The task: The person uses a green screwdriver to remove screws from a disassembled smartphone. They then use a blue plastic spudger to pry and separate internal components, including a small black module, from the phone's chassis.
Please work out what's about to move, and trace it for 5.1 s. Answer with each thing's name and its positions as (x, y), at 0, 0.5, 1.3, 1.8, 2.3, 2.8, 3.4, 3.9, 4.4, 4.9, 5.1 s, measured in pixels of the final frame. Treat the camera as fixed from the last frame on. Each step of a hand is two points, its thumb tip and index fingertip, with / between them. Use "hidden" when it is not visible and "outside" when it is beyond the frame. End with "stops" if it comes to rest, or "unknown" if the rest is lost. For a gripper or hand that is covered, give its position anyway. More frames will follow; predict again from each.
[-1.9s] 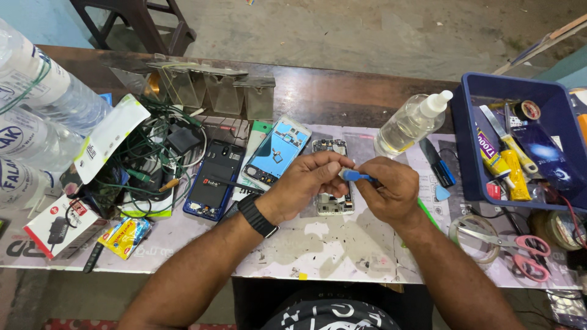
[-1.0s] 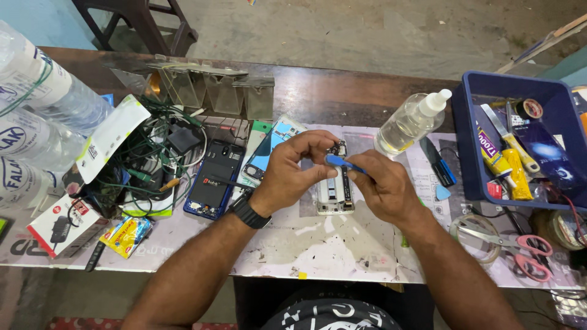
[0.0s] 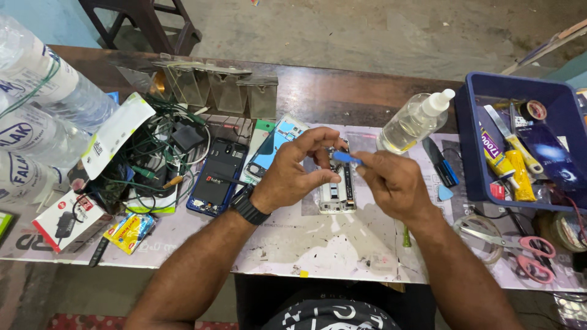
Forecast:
blue plastic toothbrush: (353, 159) (359, 153) (358, 158) (352, 165) (356, 165) (378, 155) (368, 200) (355, 192) (346, 183) (294, 137) (279, 132)
small circuit board with flex cable: (330, 150) (335, 147) (332, 150) (334, 154) (333, 153) (351, 165) (347, 207) (348, 196) (335, 205) hidden hidden
left hand: (338, 179)/(337, 134) (337, 178)/(337, 135) (340, 177)/(336, 133) (339, 177)/(341, 135) (334, 172)/(334, 132) (352, 189)/(348, 145) (326, 144)/(317, 124) (322, 142)/(316, 126) (267, 103)/(261, 112) (243, 85)/(231, 76) (241, 82)/(228, 75)
right hand: (358, 170)/(356, 154) (363, 164)/(360, 148) (365, 168)/(363, 150) (362, 172)/(357, 156) (368, 172)/(363, 158) (353, 168)/(355, 148) (354, 211)/(355, 201) (346, 207)/(347, 182) (336, 205)/(338, 197) (290, 157)/(289, 152) (273, 143)/(271, 134)

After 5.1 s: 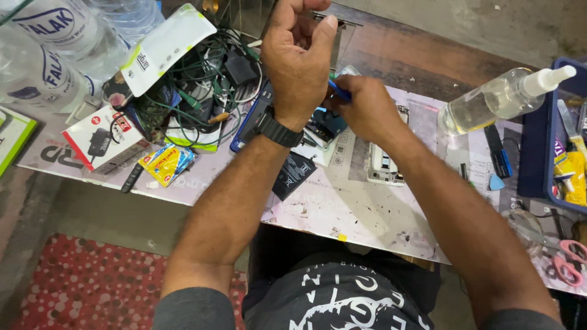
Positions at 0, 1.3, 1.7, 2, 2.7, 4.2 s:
blue plastic toothbrush: (340, 92) (521, 139) (517, 126) (509, 178) (307, 119) (380, 112)
small black speaker module: (318, 130) (318, 130) (318, 130) (313, 128) (303, 123) (344, 112)
left hand: (330, 19)/(320, 6) (542, 76)/(538, 94) (535, 83)/(529, 99) (516, 56)/(514, 64) (254, 98)/(248, 81) (330, 92)/(357, 112)
right hand: (330, 102)/(330, 92) (510, 147)/(535, 115) (495, 147)/(540, 117) (520, 160)/(526, 129) (310, 141)/(313, 116) (354, 123)/(364, 107)

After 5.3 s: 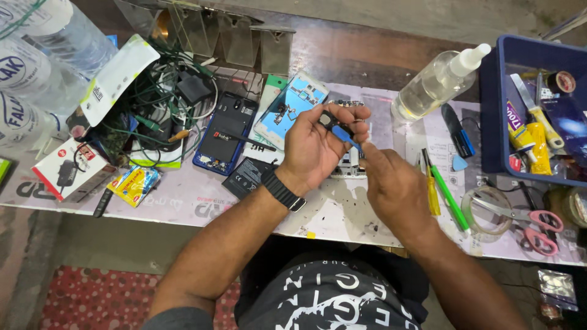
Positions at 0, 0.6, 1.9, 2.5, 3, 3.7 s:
blue plastic toothbrush: (351, 141) (379, 149) (360, 153) (362, 147) (353, 142) (356, 146)
small black speaker module: (332, 125) (328, 123) (334, 131) stops
left hand: (320, 105)/(344, 118) (309, 102)/(333, 113) (320, 110)/(344, 121) (303, 101)/(348, 120) (312, 103)/(357, 127) (310, 101)/(347, 126)
right hand: (364, 162)/(366, 144) (380, 168)/(377, 158) (371, 171)/(376, 155) (369, 164)/(373, 149) (362, 158)/(367, 143) (364, 161)/(368, 149)

